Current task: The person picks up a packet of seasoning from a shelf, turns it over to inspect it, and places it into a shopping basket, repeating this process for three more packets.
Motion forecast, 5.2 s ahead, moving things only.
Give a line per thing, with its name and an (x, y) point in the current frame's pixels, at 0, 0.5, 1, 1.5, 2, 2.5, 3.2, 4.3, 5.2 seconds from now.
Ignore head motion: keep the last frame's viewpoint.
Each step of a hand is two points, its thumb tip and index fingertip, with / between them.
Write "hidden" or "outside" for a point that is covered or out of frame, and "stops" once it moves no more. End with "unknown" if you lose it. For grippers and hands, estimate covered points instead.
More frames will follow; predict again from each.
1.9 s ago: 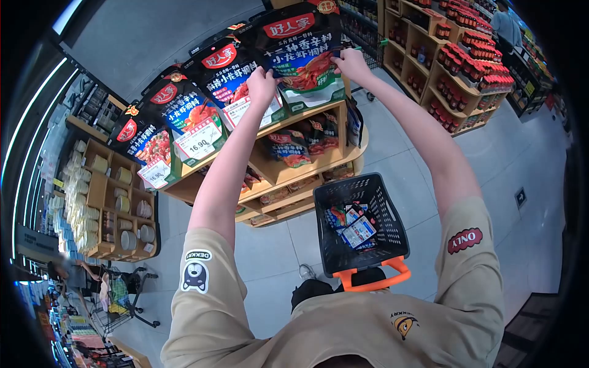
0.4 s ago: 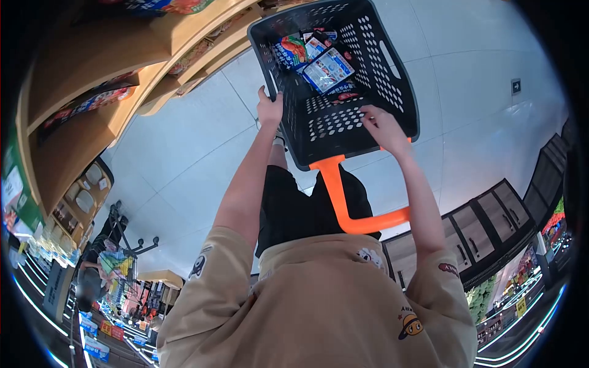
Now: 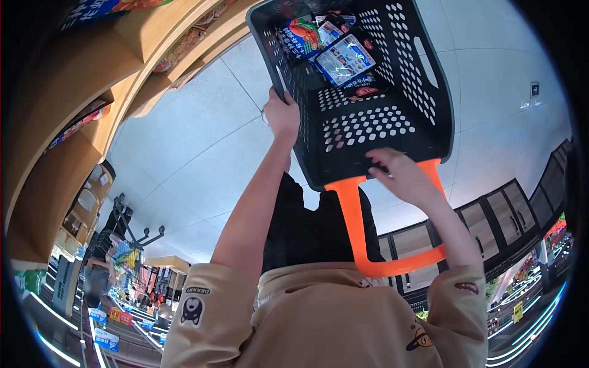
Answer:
black shopping basket with orange handle: (352, 92) (342, 85) (341, 80) (366, 105) (304, 198) stops
green-trimmed thirteen-spice seasoning packet: (300, 37) (299, 38) (307, 46) (330, 128) (230, 238) (196, 288) (230, 325) (261, 335) hidden
left hand: (286, 93)/(281, 93) (286, 93)/(282, 92) (285, 91)/(280, 89) (291, 156)/(277, 117) (223, 305)/(223, 278) outside outside outside unknown
right hand: (376, 164)/(375, 154) (291, 57)/(299, 59) (313, 64)/(316, 64) (329, 213)/(335, 221) outside outside outside outside unknown

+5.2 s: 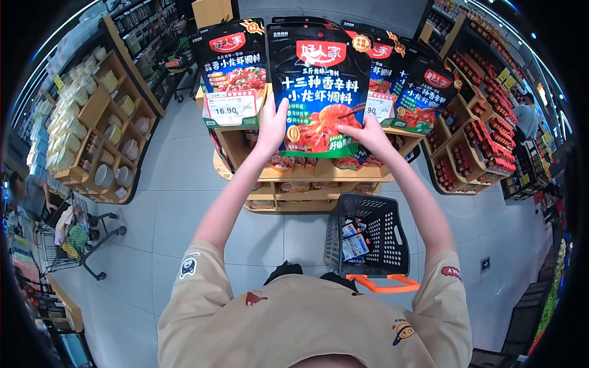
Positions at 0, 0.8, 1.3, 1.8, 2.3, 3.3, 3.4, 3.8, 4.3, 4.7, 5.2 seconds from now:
black shopping basket with orange handle: (368, 236) (368, 236) (368, 236) (368, 236) (365, 236) (369, 262) (367, 265) (365, 262) (350, 270) (351, 271) (358, 260)
green-trimmed thirteen-spice seasoning packet: (319, 92) (309, 56) (306, 67) (306, 84) stops
orange-trimmed garlic seasoning packet: (354, 246) (354, 246) (354, 246) (354, 246) (354, 246) (354, 246) (354, 246) (354, 246) (349, 256) stops
left hand: (286, 100)/(286, 91) (275, 53)/(271, 58) (266, 68)/(262, 60) (263, 255)/(264, 254) (249, 276)/(249, 280) (269, 295)/(270, 295) (280, 286)/(281, 286) (326, 270)/(328, 270) (340, 270)/(336, 262) (341, 268)/(346, 260) (343, 258)/(344, 257)
right hand: (341, 129)/(346, 126) (336, 59)/(340, 65) (344, 73)/(349, 73) (363, 215)/(361, 211) (371, 278)/(377, 284) (426, 289)/(437, 282) (425, 288)/(435, 281) (426, 284)/(434, 275) (430, 297)/(433, 296) (424, 290)/(439, 284) (423, 283)/(433, 277)

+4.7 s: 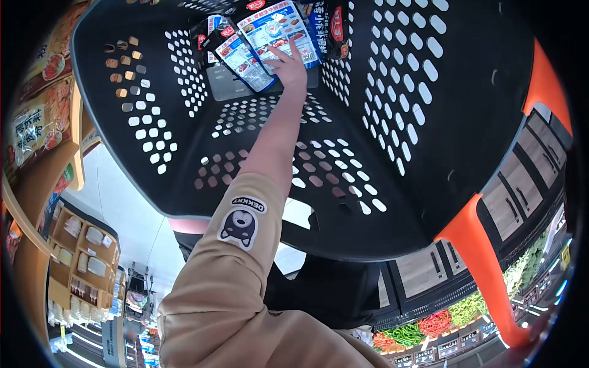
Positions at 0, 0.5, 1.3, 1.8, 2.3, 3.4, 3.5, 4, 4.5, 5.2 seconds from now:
black shopping basket with orange handle: (304, 120) (259, 164) (460, 314) (448, 250) outside stops
orange-trimmed garlic seasoning packet: (279, 33) (253, 82) hidden hidden hidden hidden hidden hidden hidden hidden
left hand: (294, 61)/(288, 39) (244, 92)/(249, 81) unknown

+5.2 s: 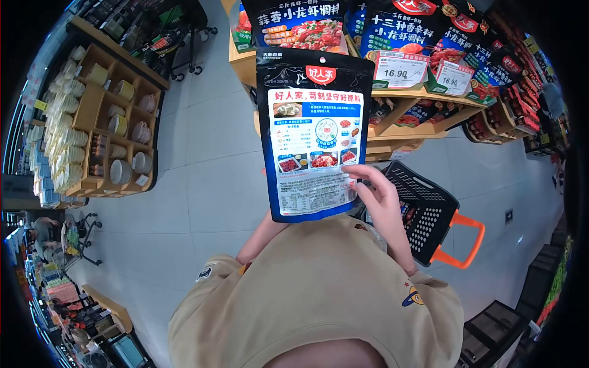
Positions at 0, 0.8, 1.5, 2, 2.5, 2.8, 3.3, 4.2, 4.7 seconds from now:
orange-trimmed garlic seasoning packet: (315, 136) (384, 155) (345, 80) (297, 10) (300, 27) (301, 24) (306, 33) stops
right hand: (358, 185)/(351, 170) (395, 183)/(393, 169) (380, 100)/(380, 96) outside (333, 37)/(348, 44) (338, 38)/(348, 38) (383, 80)/(384, 70) (379, 248)/(378, 250) (402, 245)/(402, 245)

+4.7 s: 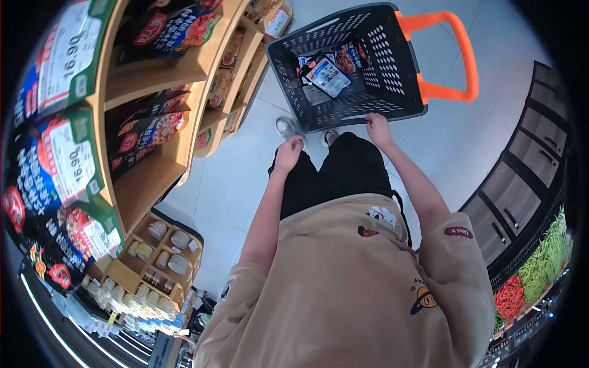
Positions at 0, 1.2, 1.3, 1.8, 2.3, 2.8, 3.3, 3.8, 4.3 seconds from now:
black shopping basket with orange handle: (346, 69) (342, 66) (342, 63) (356, 77) stops
red-trimmed spicy seasoning packet: (328, 77) (331, 77) (333, 80) (324, 97) (303, 119) (212, 167) (188, 195) (176, 208) (186, 197)
left hand: (297, 143)/(299, 139) (318, 74)/(314, 73) (323, 79)/(320, 79) (325, 101)/(326, 102) (245, 187)/(247, 172) (205, 227)/(214, 213) (201, 251)/(193, 235) (196, 243)/(192, 234) (227, 294)/(223, 294)
right hand: (367, 123)/(367, 122) (362, 111)/(365, 116) (362, 111)/(365, 117) (344, 121)/(348, 98) (332, 119)/(332, 124) (236, 166)/(236, 166) (207, 195)/(205, 189) (203, 227)/(199, 203) (209, 239)/(203, 216)

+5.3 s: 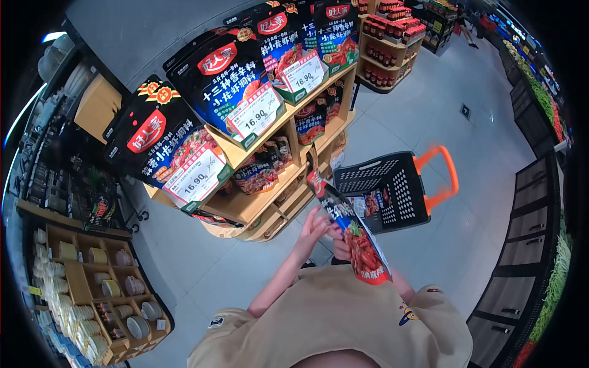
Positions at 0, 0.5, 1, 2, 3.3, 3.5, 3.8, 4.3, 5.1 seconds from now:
red-trimmed spicy seasoning packet: (350, 225) (343, 158) (274, 2) (292, 39) (287, 53) stops
left hand: (321, 222)/(323, 209) (340, 164)/(341, 158) (272, 11)/(265, 11) (282, 31)/(276, 31) (346, 157)/(350, 147) (335, 215)/(334, 213) (356, 216)/(356, 216) (346, 204)/(345, 200) (366, 206)/(364, 206)
right hand: (350, 230)/(341, 236) (355, 205)/(354, 218) (385, 190)/(378, 200) (402, 190)/(395, 197) (400, 204)/(393, 209) (399, 215)/(397, 216) (396, 219)/(397, 221) stops

